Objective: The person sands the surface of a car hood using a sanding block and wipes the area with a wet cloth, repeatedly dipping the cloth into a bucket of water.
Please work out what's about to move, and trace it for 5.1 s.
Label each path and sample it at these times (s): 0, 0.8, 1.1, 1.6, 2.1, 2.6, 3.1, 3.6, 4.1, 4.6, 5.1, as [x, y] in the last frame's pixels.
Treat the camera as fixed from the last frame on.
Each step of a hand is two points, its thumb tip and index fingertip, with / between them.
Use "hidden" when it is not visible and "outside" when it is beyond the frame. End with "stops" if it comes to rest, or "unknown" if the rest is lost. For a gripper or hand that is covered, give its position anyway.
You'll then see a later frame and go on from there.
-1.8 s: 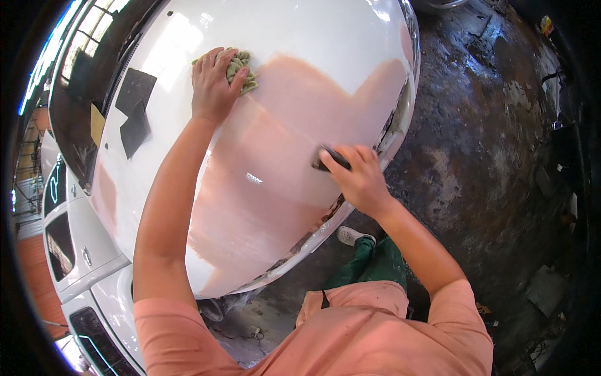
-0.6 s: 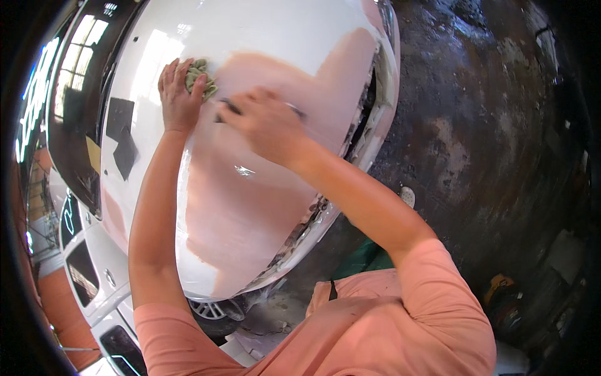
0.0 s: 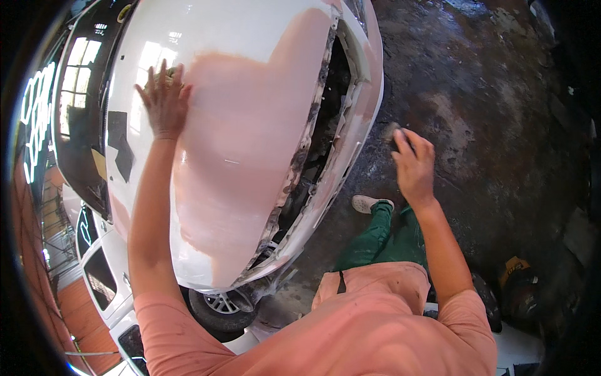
black sanding block: [398, 137] [463, 171] [463, 173] [431, 154] [295, 128] [303, 142] [291, 126] [308, 140] [307, 148] [285, 137] [276, 129]
green cloth: [171, 76] [167, 93] stops
left hand: [195, 82]/[184, 60] [292, 124]/[249, 108] [313, 141]/[271, 124] [326, 167]/[299, 141] [200, 122]/[180, 107] unknown
right hand: [398, 155]/[397, 134] [463, 179]/[465, 164] [463, 181]/[464, 165] [429, 167]/[430, 147] [300, 146]/[285, 132] [302, 150]/[287, 136] [301, 143]/[280, 133] [311, 151]/[293, 140] [304, 154]/[287, 143] [286, 143]/[265, 134] [276, 136]/[255, 126]

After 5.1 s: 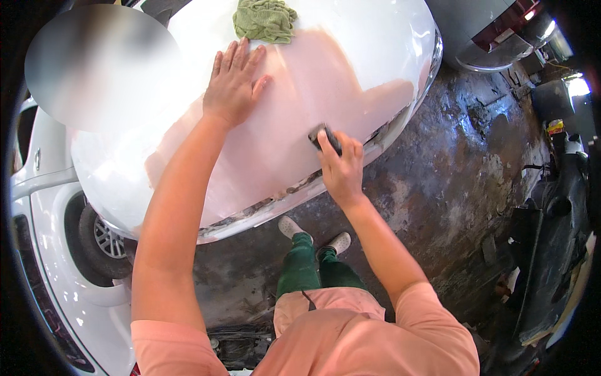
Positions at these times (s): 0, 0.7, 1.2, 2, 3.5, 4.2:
black sanding block: [327, 140] [307, 55] [307, 47] [307, 38] [306, 56] [311, 51]
green cloth: [265, 21] [265, 21] [285, 15] [234, 55] [273, 28] [273, 24]
right hand: [319, 143]/[316, 125] [299, 75]/[298, 56] [303, 69]/[300, 50] [304, 61]/[298, 42] [307, 62]/[305, 45] [308, 66]/[308, 46]

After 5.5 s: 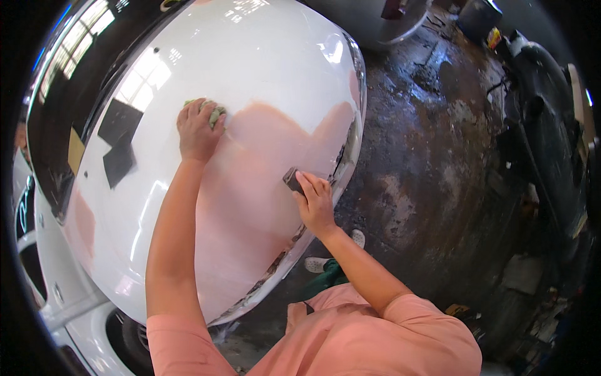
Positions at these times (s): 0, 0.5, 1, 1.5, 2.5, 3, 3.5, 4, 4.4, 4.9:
black sanding block: [297, 182] [306, 180] [321, 163] [338, 140] [350, 126] [348, 123] [338, 131] [331, 141] [299, 182] [314, 203]
right hand: [297, 183]/[300, 163] [309, 176]/[315, 160] [318, 170]/[327, 154] [332, 151]/[340, 138] [340, 136]/[349, 126] [339, 135]/[348, 124] [327, 148]/[335, 134] [322, 162]/[328, 146] [304, 199]/[296, 185] [312, 213]/[305, 199]

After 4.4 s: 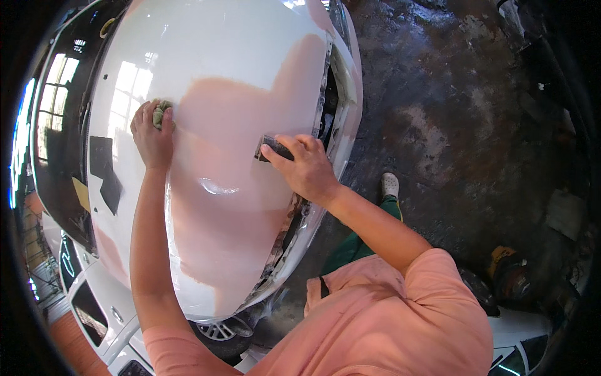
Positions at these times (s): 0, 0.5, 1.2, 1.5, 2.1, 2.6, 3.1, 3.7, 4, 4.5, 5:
black sanding block: [276, 150] [302, 170] [232, 132] [281, 157] [233, 133] [252, 73] [249, 131] [264, 74] [279, 83] [399, 116] [483, 189]
green cloth: [160, 114] [159, 116] [165, 112] [169, 112] [170, 109] [168, 109] [183, 111] [179, 105] [172, 104] [226, 111] [300, 50]
left hand: [167, 111]/[158, 102] [167, 112]/[157, 103] [172, 109]/[161, 100] [174, 111]/[163, 101] [175, 109]/[164, 99] [174, 110]/[165, 98] [187, 109]/[182, 103] [186, 102]/[171, 87] [183, 96]/[156, 83] [241, 108]/[221, 90] [320, 59]/[315, 39]
right hand: [289, 168]/[272, 155] [304, 181]/[287, 169] [247, 151]/[226, 138] [278, 165]/[257, 154] [242, 147]/[222, 135] [257, 102]/[240, 87] [257, 128]/[246, 114] [267, 106]/[254, 90] [288, 100]/[279, 85] [397, 123]/[398, 107] [481, 191]/[483, 180]

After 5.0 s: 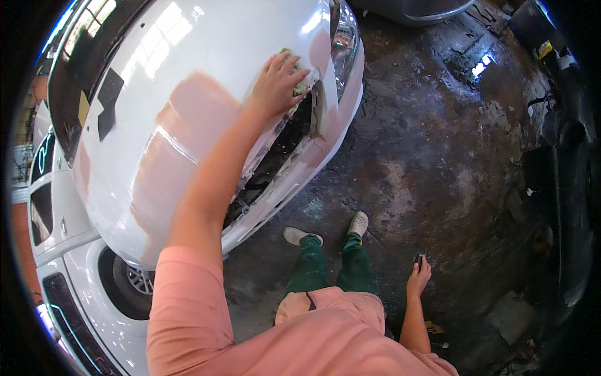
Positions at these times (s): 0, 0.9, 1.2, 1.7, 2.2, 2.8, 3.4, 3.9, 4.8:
black sanding block: [420, 262] [447, 243] [452, 251] [465, 178] [471, 150] [475, 117] [470, 104] [461, 98] [455, 96]
green cloth: [293, 74] [219, 214] [232, 255] [175, 66] [176, 40] stops
left hand: [304, 89]/[307, 70] [232, 235]/[233, 222] [233, 251]/[222, 245] [182, 58]/[172, 58] [217, 69]/[188, 80] [244, 108]/[209, 112] [268, 128]/[234, 134] [253, 119]/[220, 128] [269, 147]/[238, 162]
right hand: [417, 262]/[423, 254] [443, 246]/[447, 236] [448, 253]/[453, 246] [463, 182]/[467, 175] [463, 160]/[462, 151] [475, 120]/[471, 110] [471, 108]/[465, 98] [461, 101]/[455, 93] [457, 100]/[450, 91]

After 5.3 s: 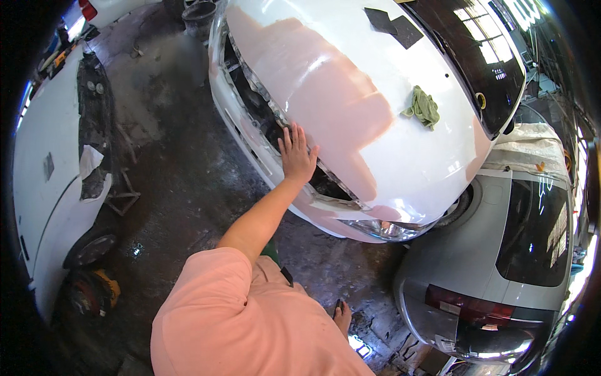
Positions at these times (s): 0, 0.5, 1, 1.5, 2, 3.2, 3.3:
black sanding block: [340, 306] [335, 309] [320, 311] [323, 308] hidden [154, 123] [158, 119]
left hand: [316, 147]/[298, 126] [305, 153]/[291, 134] [308, 146]/[290, 125] [350, 215]/[352, 198] outside [160, 120]/[164, 121] [162, 117]/[166, 119]
right hand: [337, 308]/[343, 301] [331, 310]/[337, 305] [317, 314]/[323, 309] [319, 307]/[326, 302] [319, 302]/[326, 297] [157, 141]/[165, 111] [159, 138]/[168, 108]

